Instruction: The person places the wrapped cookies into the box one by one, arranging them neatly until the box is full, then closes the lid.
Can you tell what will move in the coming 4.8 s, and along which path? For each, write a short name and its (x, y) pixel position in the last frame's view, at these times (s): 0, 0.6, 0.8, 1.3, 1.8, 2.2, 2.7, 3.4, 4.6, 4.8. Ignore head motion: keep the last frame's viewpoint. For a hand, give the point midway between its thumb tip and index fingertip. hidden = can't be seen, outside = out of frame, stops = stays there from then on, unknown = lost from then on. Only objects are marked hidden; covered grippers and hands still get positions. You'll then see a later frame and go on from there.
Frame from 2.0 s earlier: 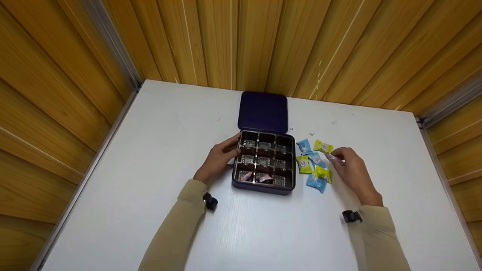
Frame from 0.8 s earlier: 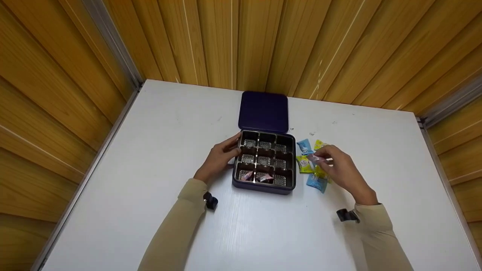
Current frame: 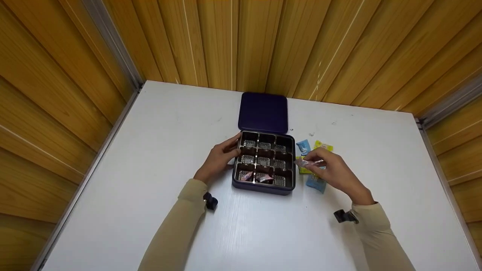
pink wrapped cookie: (304, 163) (294, 169) (291, 172) (289, 175) (285, 178) stops
right hand: (309, 166) (302, 172) (299, 174) (294, 178) (291, 182) (290, 183) (290, 184) (291, 182) (296, 177) (298, 177)

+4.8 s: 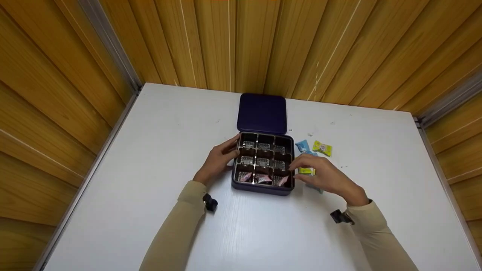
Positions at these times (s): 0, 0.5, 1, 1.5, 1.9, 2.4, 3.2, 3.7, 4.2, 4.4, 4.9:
right hand: (297, 177) (302, 176) (309, 174) (317, 174) (319, 176) (320, 182) (318, 187) (317, 191) (318, 191) (318, 190) (318, 185)

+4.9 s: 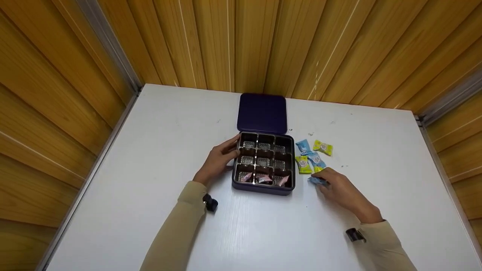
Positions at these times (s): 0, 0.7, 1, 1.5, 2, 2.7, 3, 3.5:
blue wrapped cookie: (317, 181) (317, 182) (317, 181) (317, 176) (314, 169) (306, 161) (301, 158) (291, 156)
right hand: (319, 185) (321, 186) (320, 185) (320, 180) (316, 174) (309, 165) (304, 162) (294, 159)

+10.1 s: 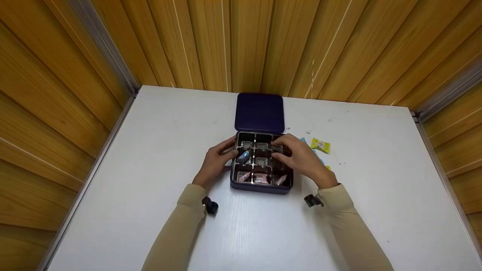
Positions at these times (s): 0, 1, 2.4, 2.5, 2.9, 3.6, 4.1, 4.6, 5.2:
right hand: (276, 153) (302, 152) (316, 160) (316, 160) (315, 160) (318, 159) (320, 158) (320, 158) (320, 154)

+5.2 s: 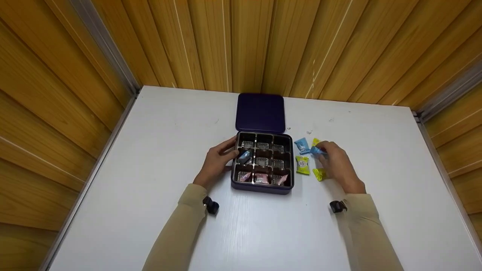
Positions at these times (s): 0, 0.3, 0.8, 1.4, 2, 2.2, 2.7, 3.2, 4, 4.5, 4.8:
blue wrapped cookie: (318, 151) (317, 150) (312, 148) (305, 145) (296, 145) (292, 144) (283, 147) (276, 150) (269, 154) (266, 157) (265, 157)
right hand: (321, 154) (320, 153) (315, 151) (308, 147) (299, 147) (294, 148) (285, 150) (278, 154) (272, 159) (269, 161) (268, 161)

